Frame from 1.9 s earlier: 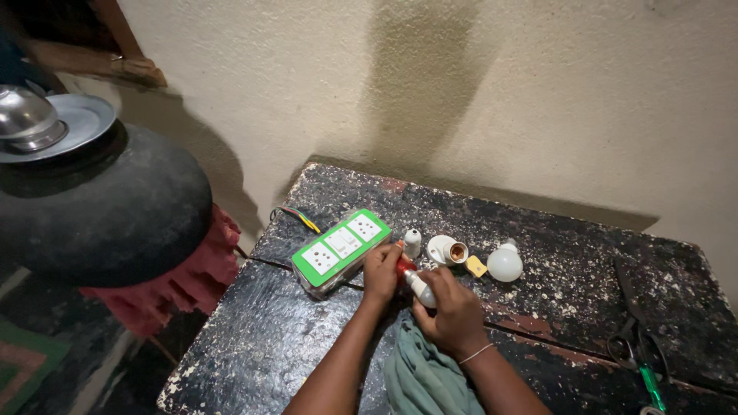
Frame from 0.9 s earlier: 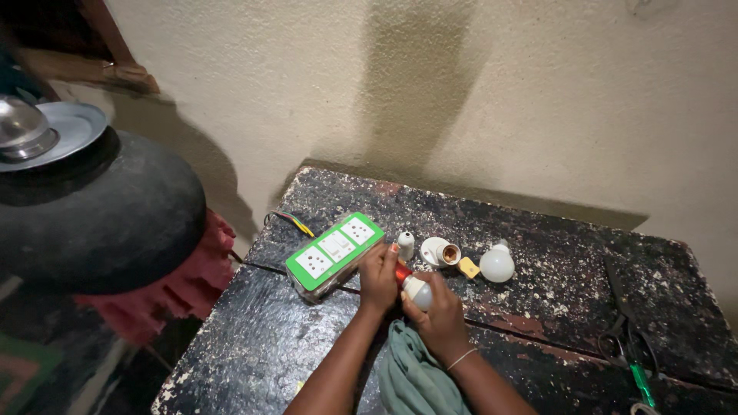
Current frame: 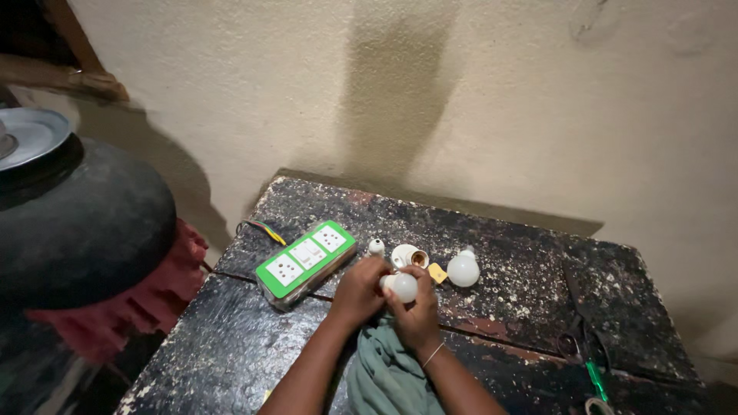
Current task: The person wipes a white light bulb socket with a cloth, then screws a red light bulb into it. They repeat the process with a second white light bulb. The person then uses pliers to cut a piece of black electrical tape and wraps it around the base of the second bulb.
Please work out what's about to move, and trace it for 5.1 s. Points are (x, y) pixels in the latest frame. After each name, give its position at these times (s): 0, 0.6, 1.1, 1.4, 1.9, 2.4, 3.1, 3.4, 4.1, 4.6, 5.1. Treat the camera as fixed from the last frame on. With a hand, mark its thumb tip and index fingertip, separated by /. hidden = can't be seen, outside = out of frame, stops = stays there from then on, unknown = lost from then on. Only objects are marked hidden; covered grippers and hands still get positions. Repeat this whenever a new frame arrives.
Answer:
large white bulb: (464, 267) (468, 265) (476, 266) (482, 259) (472, 255) (464, 253) (469, 253) (463, 255) (456, 256) (437, 275) (424, 285)
white bulb socket with round base: (409, 258) (409, 258) (409, 258) (409, 258) (409, 258) (428, 256) (403, 255) (378, 246) (380, 248) (368, 263) (368, 264)
left hand: (388, 286)/(388, 272) (375, 282)/(374, 273) (375, 288)/(375, 268) (375, 289)/(378, 270) (390, 284)/(392, 260) (438, 272)/(429, 243) (399, 239)/(395, 231) (356, 232)/(378, 220) (369, 233)/(384, 226) (366, 239)/(374, 257) (365, 235)/(372, 252)
right hand: (389, 289)/(404, 271) (453, 267)/(471, 254) (458, 270)/(484, 252) (465, 261)/(486, 253) (456, 256)/(485, 246) (449, 257)/(471, 245) (454, 255)/(480, 245) (453, 257)/(478, 246) (451, 266)/(471, 246) (438, 288)/(453, 262) (420, 300)/(434, 272)

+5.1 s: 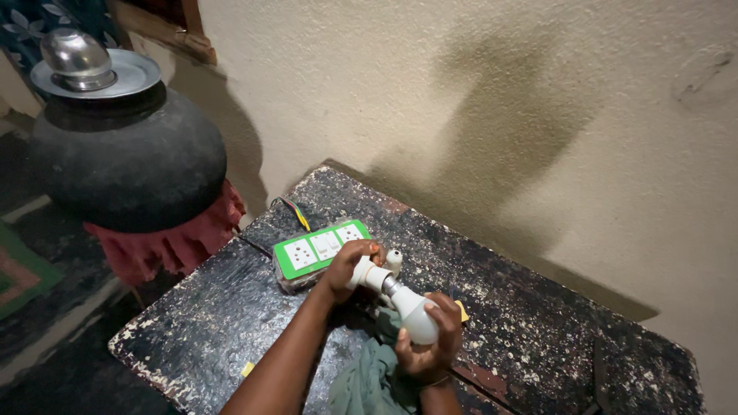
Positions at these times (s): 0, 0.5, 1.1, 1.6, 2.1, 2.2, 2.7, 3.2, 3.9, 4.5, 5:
large white bulb: (414, 314) (407, 314) (411, 319) (434, 308) (451, 292) (434, 293) (417, 305) (425, 304) stops
white bulb socket with round base: (370, 274) (368, 277) (373, 285) (390, 264) (436, 250) (417, 255) (412, 261) stops
grey-green cloth: (371, 378) (371, 378) (371, 378) (371, 378) (371, 378) (371, 378) (371, 378) (360, 396) outside outside outside
left hand: (374, 245)/(376, 264) (375, 255)/(377, 271) (375, 262)/(378, 273) (366, 239)/(385, 245) (375, 251)/(372, 252) (373, 252)/(369, 255) (367, 249)/(359, 260) (362, 247)/(357, 256) (211, 273)/(222, 278) (298, 400)/(301, 339) (302, 395)/(309, 336)
right hand: (406, 327)/(429, 304) (399, 331)/(414, 304) (394, 313)/(413, 302) (423, 300)/(443, 294) (438, 286)/(462, 282) (419, 290)/(444, 283) (402, 305)/(425, 294) (340, 399)/(373, 357) outside/(500, 410) outside/(398, 407) outside

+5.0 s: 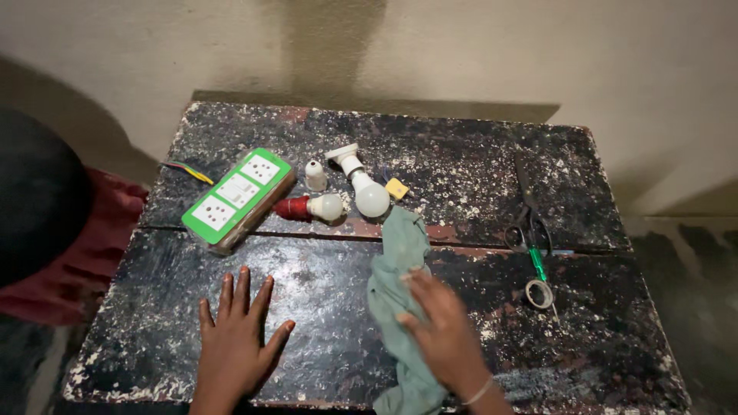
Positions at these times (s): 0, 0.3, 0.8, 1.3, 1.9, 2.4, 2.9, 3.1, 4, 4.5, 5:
grey-green cloth: (401, 302) (379, 305) stops
black electrical tape roll: (539, 294) (494, 274) (414, 238) (350, 204) (355, 211) (345, 216) (340, 209) (341, 207) (327, 211) (328, 213) (334, 212)
left hand: (289, 321)/(269, 271) (239, 302)/(231, 280) (312, 273)/(306, 244) (352, 224)/(341, 188) (356, 230)/(344, 195) (346, 224)/(334, 204) (336, 224)/(334, 193) (343, 222)/(337, 190) (334, 225)/(338, 191) (336, 224)/(339, 193) (350, 222)/(344, 190)
right hand: (403, 317)/(408, 281) (517, 293)/(533, 277) (430, 255)/(436, 230) (363, 221)/(371, 198) (351, 232)/(372, 204) (351, 229)/(360, 217) (346, 229)/(351, 217) (351, 228)/(356, 216) (346, 220)/(346, 210) (346, 221)/(346, 212) (359, 213)/(363, 215)

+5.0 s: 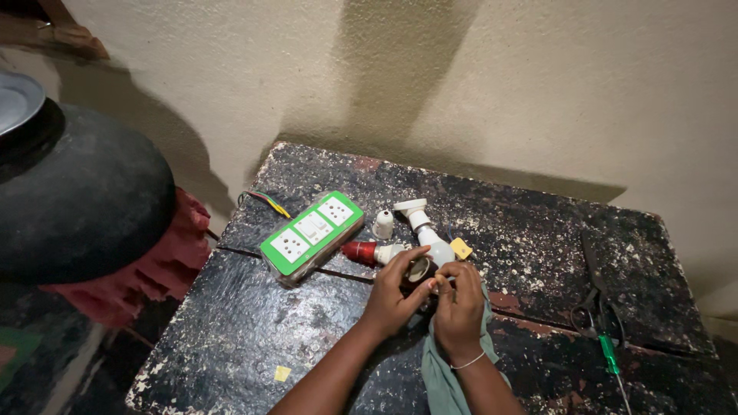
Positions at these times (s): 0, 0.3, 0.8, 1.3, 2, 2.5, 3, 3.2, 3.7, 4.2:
black electrical tape roll: (419, 270) (417, 274) (415, 273) (417, 275) (424, 285) (426, 298) (422, 287) (427, 283) (420, 288) (426, 293)
left hand: (430, 281)/(426, 248) (431, 286)/(430, 260) (429, 285)/(426, 258) (432, 287)/(429, 261) (434, 302)/(439, 275) (436, 291)/(434, 279) (441, 298)/(430, 275) (437, 297)/(432, 268) (429, 303)/(428, 279) (434, 297)/(435, 286)
right hand: (440, 273)/(443, 275) (440, 274)/(443, 276) (460, 268)/(455, 253) (436, 276)/(439, 275) (454, 266)/(453, 269) (443, 272)/(444, 274) (447, 272)/(446, 275) (449, 273)/(449, 274) (444, 270)/(448, 266) (448, 287)/(444, 260)

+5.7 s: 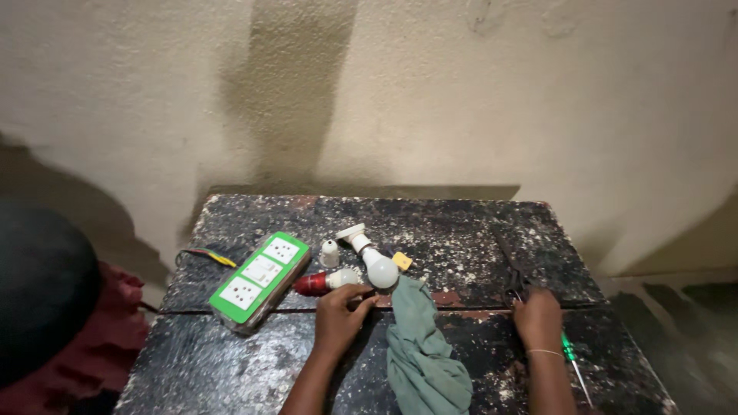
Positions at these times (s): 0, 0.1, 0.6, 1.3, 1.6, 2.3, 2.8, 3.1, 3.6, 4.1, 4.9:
black electrical tape roll: (363, 302) (358, 306) (366, 315) (359, 320) (345, 332) (360, 331) (363, 343) (360, 340) (366, 331) (367, 329) (313, 305)
large black scissors: (515, 277) (512, 285) (500, 272) (411, 317) (422, 309) (387, 305) (390, 319) (386, 321) (396, 309) (394, 313) (372, 306)
left hand: (374, 296)/(369, 289) (371, 298)/(365, 290) (369, 299)/(366, 294) (365, 298)/(359, 294) (346, 312)/(343, 314) (359, 310)/(346, 313) (354, 326)/(342, 318) (331, 321)/(334, 298) (348, 319)/(344, 311) (355, 322)/(353, 307) (307, 302)/(298, 280)
right hand: (515, 302)/(527, 296) (512, 305)/(527, 303) (522, 295)/(525, 280) (429, 360)/(429, 336) (436, 346)/(427, 332) (364, 338)/(372, 317) (369, 354)/(377, 337) (367, 357)/(375, 340) (373, 345)/(381, 332) (372, 344)/(380, 330) (392, 340)/(395, 300)

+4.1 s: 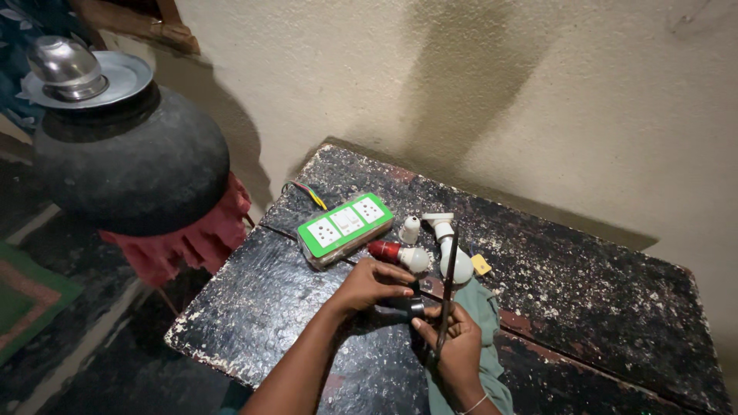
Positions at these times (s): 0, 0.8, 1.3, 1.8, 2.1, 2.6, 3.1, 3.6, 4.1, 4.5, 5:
black electrical tape roll: (415, 307) (374, 264) (375, 284) (381, 294) (385, 298) (387, 295) (376, 297) stops
large black scissors: (446, 300) (428, 283) (441, 295) (441, 305) (441, 307) (437, 306) (432, 307) stops
left hand: (406, 296)/(410, 281) (369, 259)/(368, 236) (373, 280)/(380, 254) (379, 289)/(388, 266) (370, 286)/(390, 271) (376, 282)/(394, 273) (385, 284)/(393, 276) stops
right hand: (415, 321)/(427, 312) (435, 328)/(452, 292) (457, 343)/(472, 315) (455, 353)/(465, 323) (458, 354)/(465, 327) (442, 344)/(459, 316) (427, 344)/(448, 315) (425, 347)/(448, 319) (422, 346)/(453, 323) (419, 348)/(453, 331) (421, 344)/(451, 323)

